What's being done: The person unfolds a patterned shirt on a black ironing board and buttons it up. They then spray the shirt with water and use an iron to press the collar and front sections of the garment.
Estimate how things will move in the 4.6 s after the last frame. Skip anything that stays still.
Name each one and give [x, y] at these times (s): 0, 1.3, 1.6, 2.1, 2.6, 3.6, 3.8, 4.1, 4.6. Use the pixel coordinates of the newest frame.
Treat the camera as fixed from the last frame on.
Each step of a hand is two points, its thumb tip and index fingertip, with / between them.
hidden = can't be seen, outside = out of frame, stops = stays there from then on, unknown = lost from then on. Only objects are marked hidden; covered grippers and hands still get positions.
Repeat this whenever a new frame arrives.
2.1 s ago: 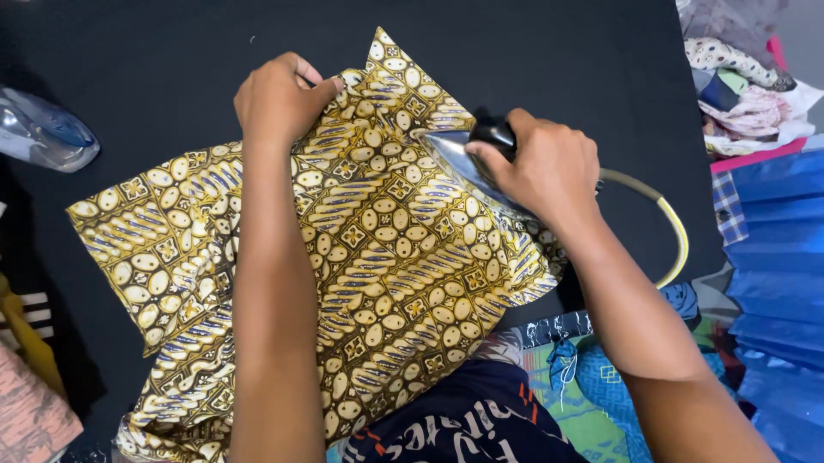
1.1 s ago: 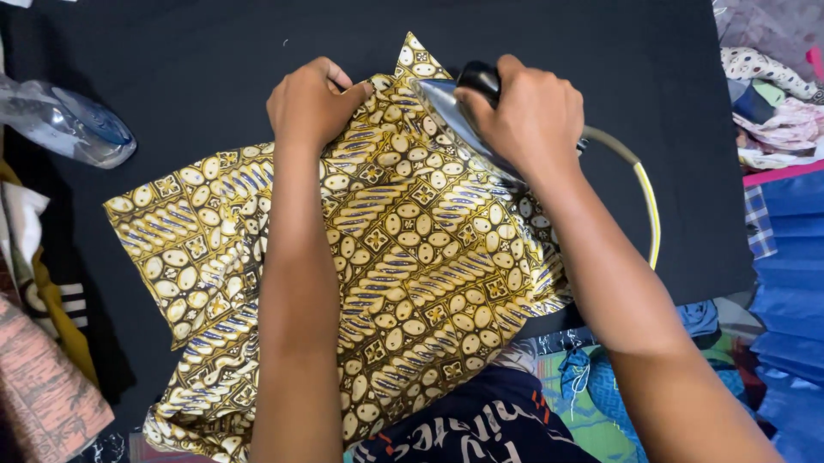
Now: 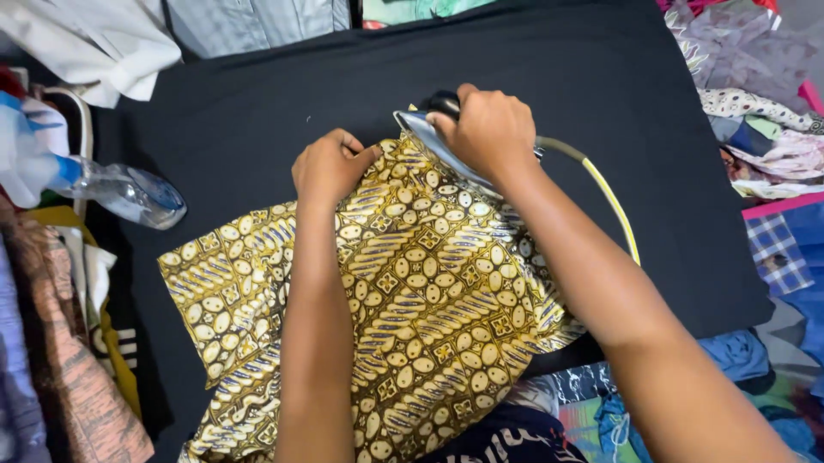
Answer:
yellow patterned shirt: [380, 298] [397, 276] [404, 278] [406, 304] [407, 296] [402, 307] [403, 309] [400, 312] [393, 315]
clothes iron with black handle: [451, 139] [685, 110] [742, 130] [769, 188] [751, 203] stops
left hand: [378, 149]/[360, 158] [384, 140]/[364, 149] [397, 133]/[375, 140] [435, 146]/[428, 129] [499, 194]/[533, 179] [506, 215]/[504, 212] [512, 233]/[502, 217] [513, 218]/[487, 212] [490, 226]/[468, 198]
right hand: [430, 113]/[466, 112] [733, 94]/[746, 112] outside/[809, 159] [818, 261]/outside [628, 278]/[664, 248] [608, 288]/[626, 286] [617, 296]/[620, 299] [619, 310]/[607, 313] [602, 316]/[595, 321]

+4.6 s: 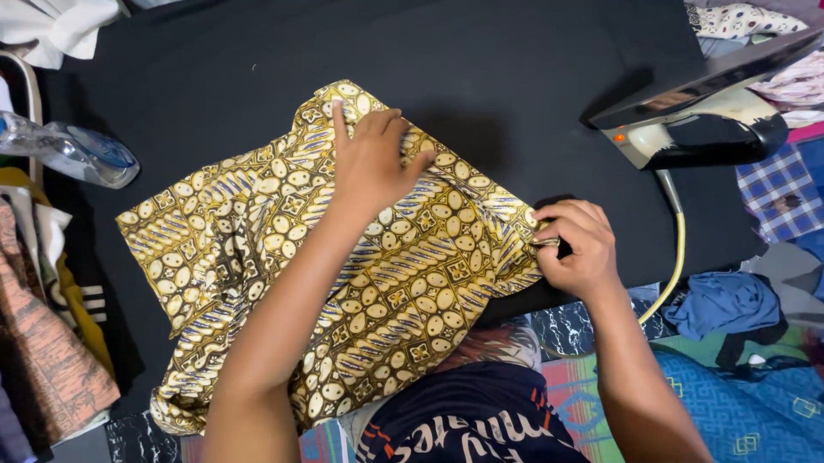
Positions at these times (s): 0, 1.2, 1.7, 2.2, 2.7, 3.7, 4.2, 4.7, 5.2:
yellow patterned shirt: [341, 255] [335, 263] [329, 256] [327, 261] stops
clothes iron with black handle: [702, 107] [702, 107] [702, 107] [702, 107] [702, 107] [551, 182] [530, 196] [521, 202] [527, 202]
left hand: [431, 156]/[407, 129] [462, 178]/[398, 122] [429, 136]/[367, 90] [420, 128]/[338, 74] stops
right hand: [547, 237]/[540, 243] [500, 257]/[517, 201] [508, 277]/[519, 219] [518, 288]/[531, 231] [663, 219]/[680, 196] [538, 160]/[584, 176] [491, 181]/[543, 180] [486, 195]/[531, 188] [494, 182]/[545, 187]

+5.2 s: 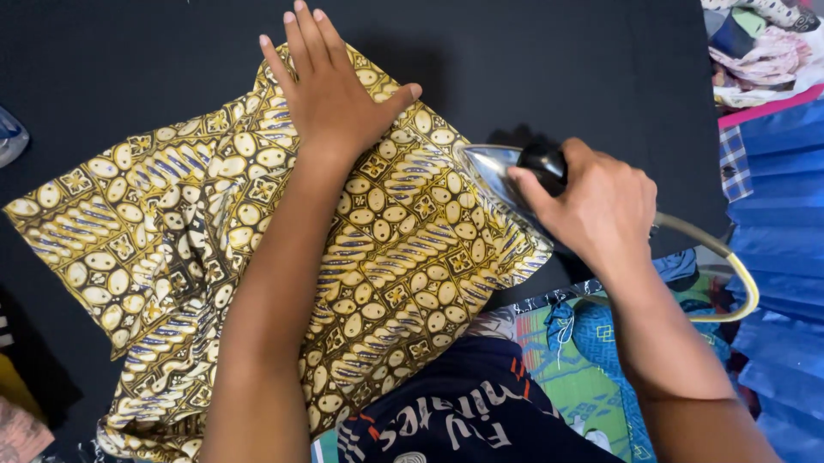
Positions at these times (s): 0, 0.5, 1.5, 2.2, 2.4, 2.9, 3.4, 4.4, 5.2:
yellow patterned shirt: [303, 251] [305, 250] [307, 244] [307, 245] [308, 245] [308, 244] [309, 244] [316, 247] [323, 249]
clothes iron with black handle: [534, 186] [521, 189] [515, 165] [501, 156] [495, 158] [491, 149] [483, 135] [462, 111] [436, 85]
left hand: [421, 88]/[316, 13] [421, 92]/[318, 13] [415, 86]/[328, 7] [405, 76]/[329, 10] [398, 71]/[329, 10] [388, 68]/[328, 11] [359, 64]/[314, 12] [334, 52]/[309, 45] [317, 51]/[314, 49]
right hand: [516, 169]/[567, 177] [494, 174]/[552, 177] [488, 139]/[552, 148] [473, 130]/[535, 136] [463, 138]/[530, 142] [459, 125]/[521, 130] [452, 108]/[519, 116] [431, 81]/[497, 86] [399, 56]/[461, 52]

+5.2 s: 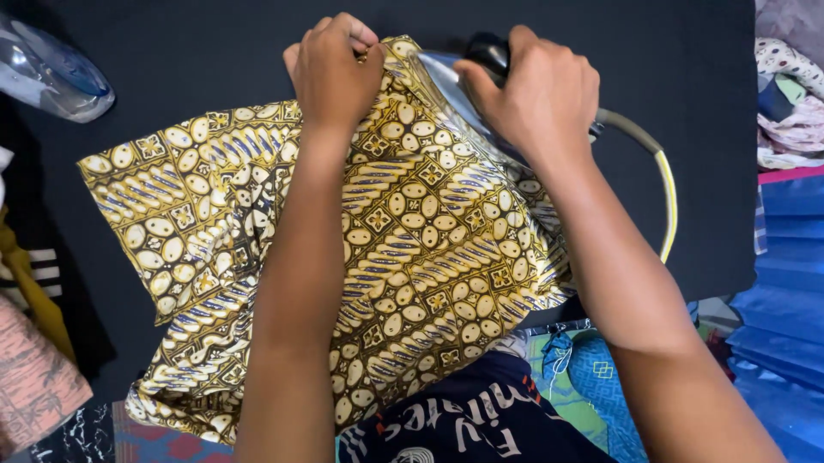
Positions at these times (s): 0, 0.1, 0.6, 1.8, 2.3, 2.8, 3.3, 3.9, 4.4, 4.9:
clothes iron with black handle: [485, 95] [480, 87] [475, 86] [461, 86] [453, 78] [455, 77] [490, 122] [560, 196] [582, 214] [592, 229]
left hand: [375, 47]/[373, 45] [370, 49]/[376, 43] [374, 51]/[369, 38] [366, 53]/[363, 39] stops
right hand: [457, 62]/[517, 66] [452, 54]/[510, 56] [448, 55]/[505, 59] [434, 55]/[491, 57] [431, 38]/[487, 43] [433, 39]/[487, 43] [465, 91]/[516, 94] [539, 178]/[588, 181] [562, 194]/[615, 203] [577, 212]/[627, 224]

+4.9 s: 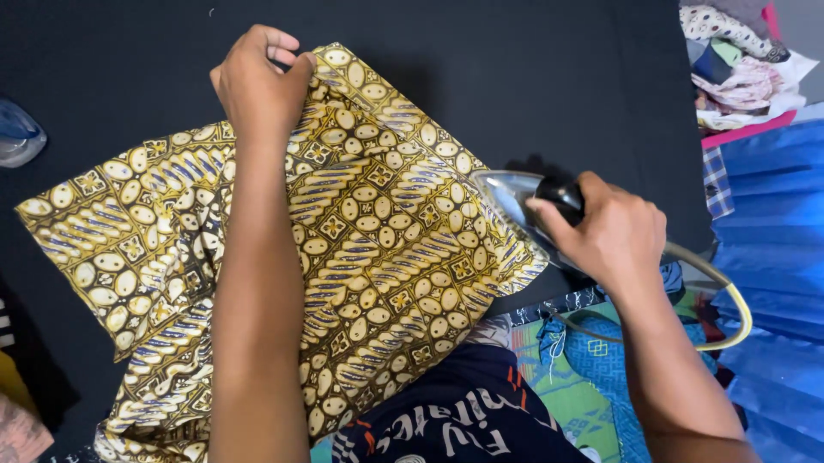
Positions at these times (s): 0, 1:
clothes iron with black handle: [550, 215] [565, 221]
right hand: [534, 200]/[583, 206] [550, 206]/[594, 212]

